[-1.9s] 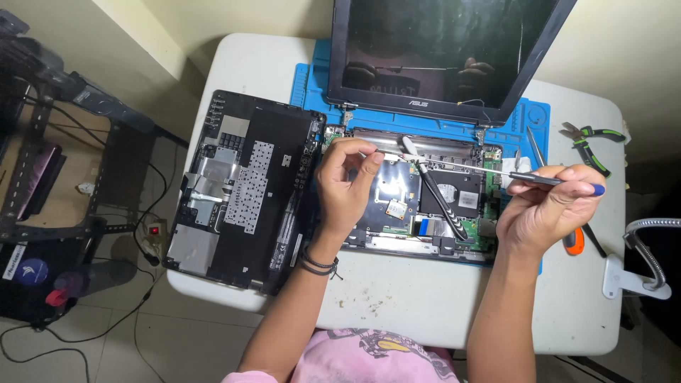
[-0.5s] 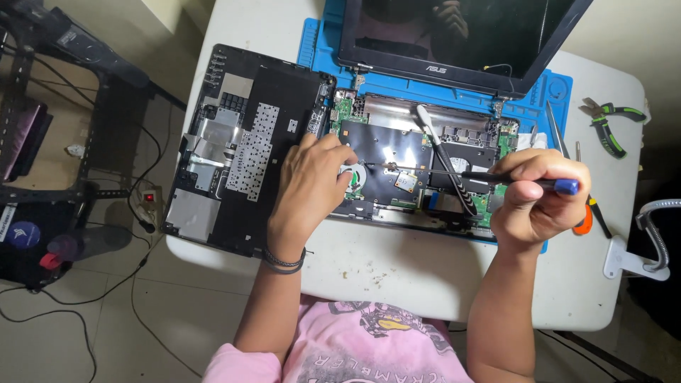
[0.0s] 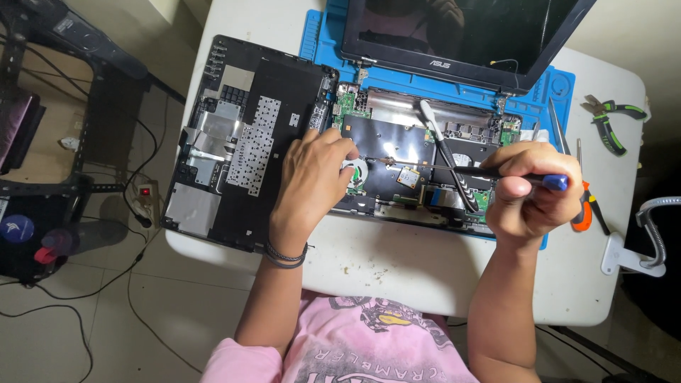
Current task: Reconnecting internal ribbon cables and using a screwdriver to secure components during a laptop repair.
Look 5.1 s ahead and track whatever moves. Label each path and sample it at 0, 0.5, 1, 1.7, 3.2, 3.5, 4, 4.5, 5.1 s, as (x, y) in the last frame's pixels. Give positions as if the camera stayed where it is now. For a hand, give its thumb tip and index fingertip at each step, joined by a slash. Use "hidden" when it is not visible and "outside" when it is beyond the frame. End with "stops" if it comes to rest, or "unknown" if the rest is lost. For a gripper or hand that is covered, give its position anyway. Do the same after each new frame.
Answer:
long black screwdriver with blue cap: (463, 170) (432, 139) (411, 127) (402, 112) (536, 89) (549, 89) (548, 89) (551, 91) (564, 96)
left hand: (348, 169)/(351, 160) (352, 164)/(354, 165) (368, 127)/(389, 111) (404, 127)/(399, 101) (419, 141)/(434, 114) (436, 140)/(442, 120) (440, 138)/(442, 129) (443, 136)/(445, 132) (449, 144)/(448, 149)
right hand: (516, 177)/(512, 180) (444, 135)/(477, 105) (445, 112)/(422, 84) (420, 105)/(392, 88) (634, 44)/(668, 29) (645, 46)/(663, 37) (640, 40)/(660, 36) (651, 41)/(674, 39) (653, 41)/(673, 38)

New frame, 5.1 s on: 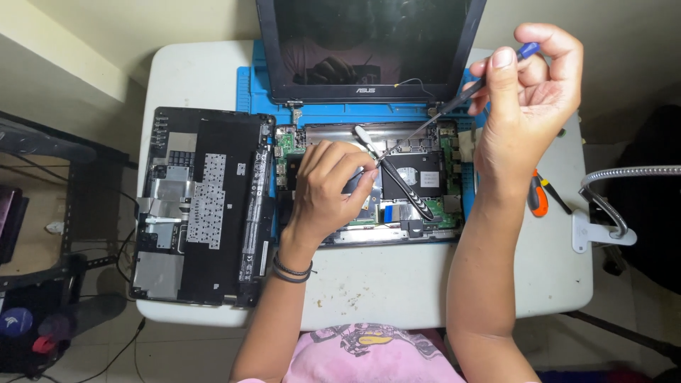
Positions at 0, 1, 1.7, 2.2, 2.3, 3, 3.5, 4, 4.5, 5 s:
long black screwdriver with blue cap: (452, 105) (489, 97) (480, 102) (402, 134) (375, 150) (307, 189) (304, 197) (436, 121) (459, 116) (457, 118)
left hand: (370, 167)/(369, 171) (349, 162)/(332, 158) (354, 163)/(341, 161) (292, 156)/(298, 145) (283, 156)/(289, 146) (299, 164)/(313, 158) (298, 164)/(313, 160) (315, 180)/(330, 176) (326, 179)/(339, 175) (330, 179)/(339, 177)
right hand: (505, 46)/(522, 40) (591, 47)/(608, 37) (576, 42)/(592, 34) (458, 84)/(477, 62) (419, 105)/(432, 85) (327, 167)/(328, 153) (315, 172)/(315, 169) (528, 74)/(542, 46) (562, 68)/(574, 33) (559, 73)/(567, 45)

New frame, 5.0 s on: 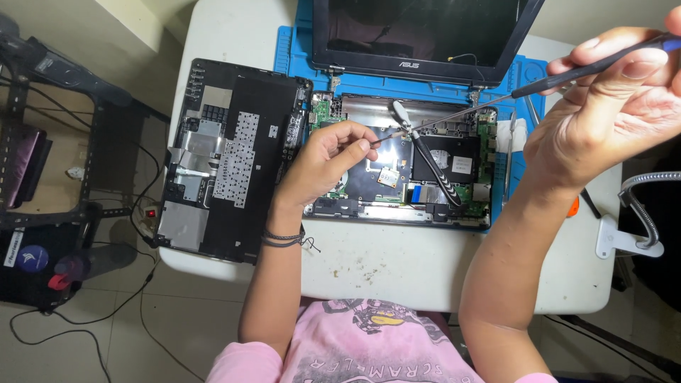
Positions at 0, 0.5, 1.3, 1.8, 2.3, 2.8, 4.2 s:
long black screwdriver with blue cap: (516, 94) (522, 94) (523, 92) (521, 91) (449, 119) (358, 154) (331, 145)
left hand: (369, 145)/(378, 144) (366, 134)/(377, 135) (370, 132)/(380, 131) (370, 132)/(379, 131) (332, 131)/(348, 115) (324, 130)/(344, 122) (323, 166)/(327, 134)
right hand: (645, 50)/(659, 21) (653, 56)/(644, 41) (662, 58)/(680, 23) (657, 57)/(674, 22) (536, 82)/(552, 61) (383, 123)/(383, 121) (330, 150)/(315, 125)

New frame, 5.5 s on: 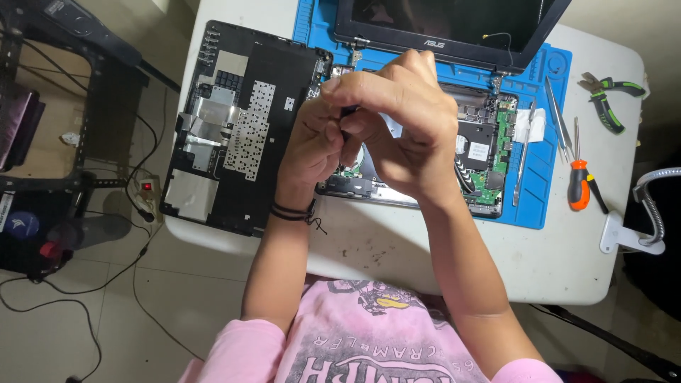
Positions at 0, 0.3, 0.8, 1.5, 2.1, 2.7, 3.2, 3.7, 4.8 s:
long black screwdriver with blue cap: (345, 115) (313, 88) (292, 83) (303, 83) (309, 84) (314, 86) (315, 86) (316, 86) (324, 90)
left hand: (333, 131)/(355, 130) (303, 77)/(324, 77) (266, 57)/(286, 46) (282, 58)/(304, 50) (290, 59)/(313, 51) (295, 59)/(321, 53) (297, 59)/(323, 52) (298, 60)/(324, 55) (307, 63)/(331, 60)
right hand: (349, 110)/(335, 99) (369, 124)/(371, 122) (362, 168)/(364, 171) (359, 163)/(361, 170) (361, 165)/(361, 169) (360, 163)/(361, 167) (360, 163)/(361, 165) (380, 161)/(359, 166) (370, 165)/(361, 168)

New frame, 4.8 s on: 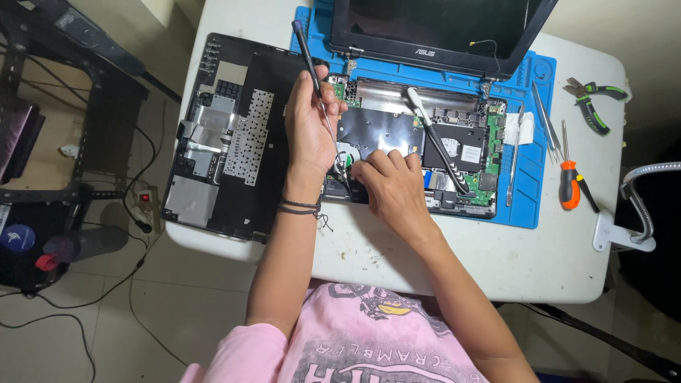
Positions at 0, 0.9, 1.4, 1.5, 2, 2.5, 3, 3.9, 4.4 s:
long black screwdriver with blue cap: (320, 98) (344, 106) (340, 115) (342, 117) (383, 144) (381, 148) (378, 148) (387, 155) (385, 154)
left hand: (303, 73)/(326, 69) (338, 79)/(356, 74) (336, 87)/(351, 78) (340, 90)/(354, 82) (396, 118)/(406, 102) (399, 125)/(395, 86) (395, 124)/(392, 91) (406, 133)/(405, 98) (404, 132)/(404, 99)
right hand: (366, 169)/(357, 173) (411, 182)/(419, 159) (406, 168)/(409, 160) (412, 161)/(411, 158) (477, 159)/(473, 153) (420, 156)/(415, 151) (465, 178)/(460, 163) (428, 185)/(424, 161) (424, 185)/(425, 173)

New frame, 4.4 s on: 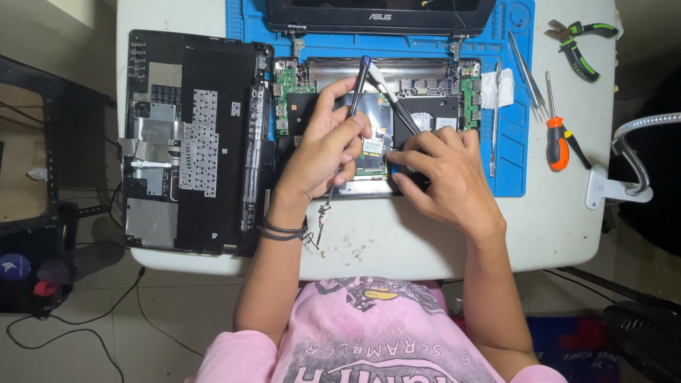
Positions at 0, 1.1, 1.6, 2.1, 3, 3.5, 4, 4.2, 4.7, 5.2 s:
long black screwdriver with blue cap: (344, 147) (346, 146) (347, 146) (347, 146) (347, 154) (350, 158) (351, 159) (351, 156) (348, 156) (344, 155)
left hand: (359, 120)/(355, 80) (363, 122)/(362, 84) (364, 123)/(364, 85) (364, 124)/(365, 87) (365, 138)/(373, 103) (364, 152)/(377, 119) (367, 151)/(380, 119) (367, 150)/(381, 117) (364, 145)/(377, 114) (359, 145)/(373, 115)
right hand: (392, 175)/(392, 161) (399, 169)/(398, 154) (393, 170)/(392, 156) (392, 169)/(392, 157) (391, 168)/(390, 154) (396, 167)/(401, 155) (372, 201)/(389, 174) (366, 194)/(378, 188) (352, 191)/(362, 190) (409, 163)/(407, 160)

